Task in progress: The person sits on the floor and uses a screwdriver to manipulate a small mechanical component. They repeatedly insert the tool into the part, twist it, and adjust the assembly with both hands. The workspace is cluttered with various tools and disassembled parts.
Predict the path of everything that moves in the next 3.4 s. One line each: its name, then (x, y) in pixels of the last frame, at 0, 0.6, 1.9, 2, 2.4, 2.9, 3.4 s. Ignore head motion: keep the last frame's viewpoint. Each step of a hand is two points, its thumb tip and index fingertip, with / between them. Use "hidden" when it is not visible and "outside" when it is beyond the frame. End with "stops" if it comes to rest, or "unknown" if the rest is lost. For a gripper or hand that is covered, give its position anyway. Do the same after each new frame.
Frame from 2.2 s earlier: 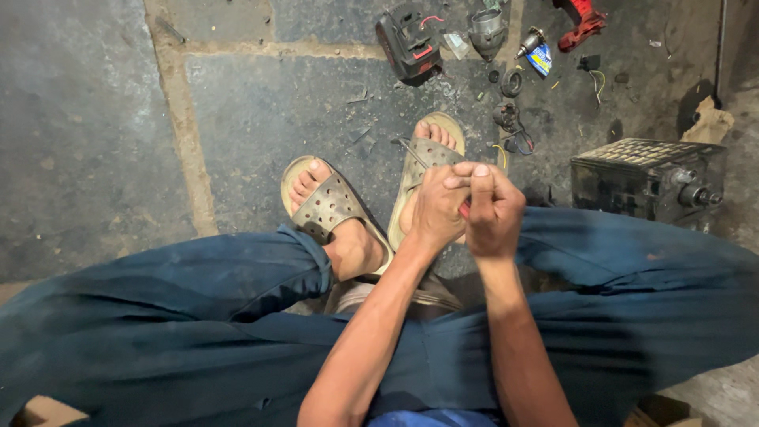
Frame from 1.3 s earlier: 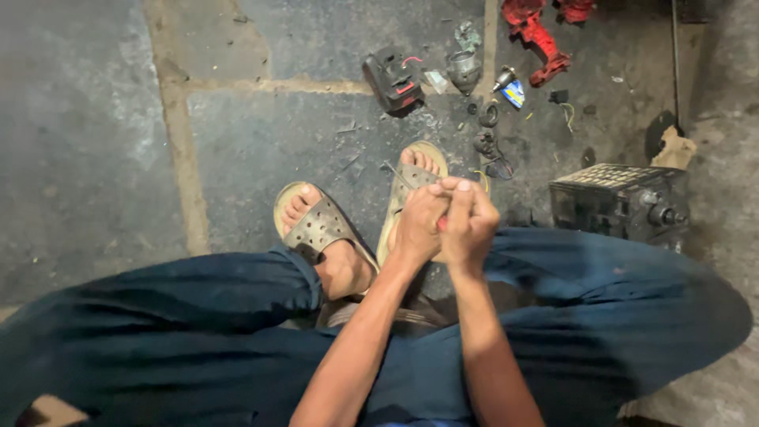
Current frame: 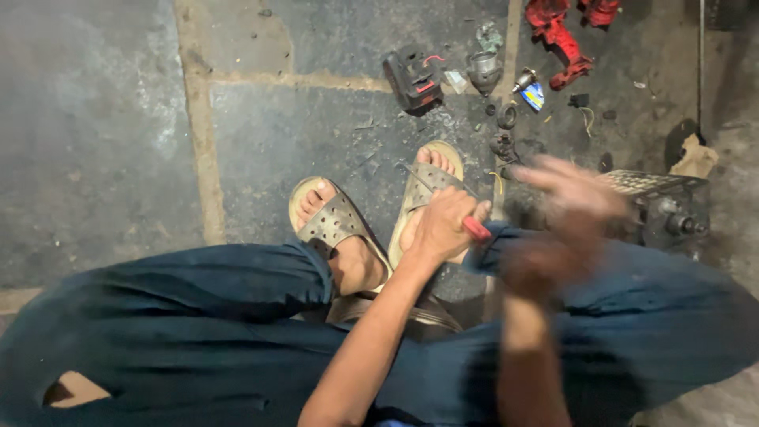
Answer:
red-handled screwdriver: (457, 215) (467, 218) (475, 225) (476, 225) (474, 223) (474, 221) (469, 214)
right hand: (497, 179)/(486, 177) (524, 181)/(499, 180) (506, 187)/(484, 185) (506, 189)/(484, 186) (503, 190)/(481, 188) (553, 207)/(534, 189) (499, 186)/(490, 185)

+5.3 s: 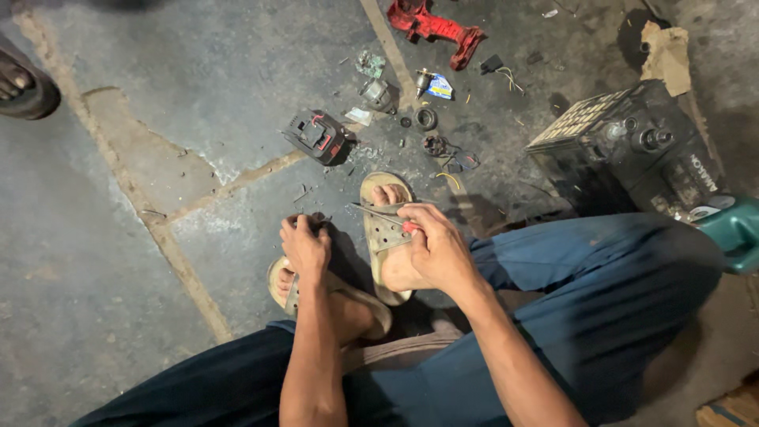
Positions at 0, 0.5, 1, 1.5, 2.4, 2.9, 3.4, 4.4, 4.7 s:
red-handled screwdriver: (396, 221) (395, 217) (395, 214) (394, 210) (414, 209) (387, 216) (395, 210) (409, 199) (385, 204)
small dark mechanical component: (311, 222) (317, 219) (324, 217) (330, 214) (340, 211) (346, 213) hidden hidden hidden

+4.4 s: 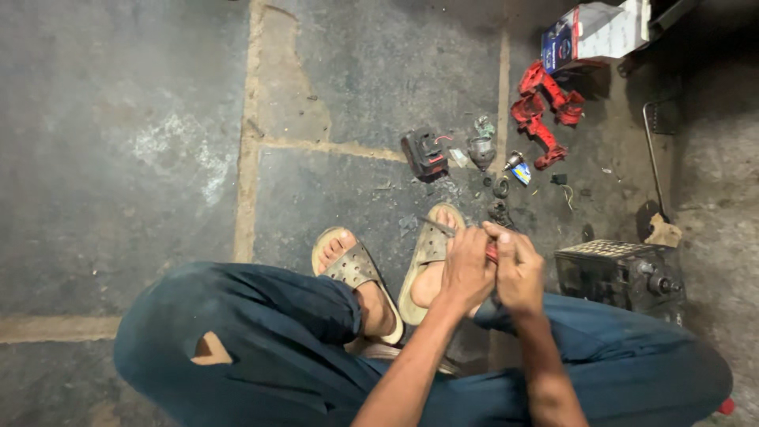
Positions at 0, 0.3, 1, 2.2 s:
red-handled screwdriver: (470, 242) (447, 235) stops
right hand: (500, 236)/(489, 229) (490, 237)/(479, 230) (487, 240)/(476, 231) (482, 235)/(481, 219)

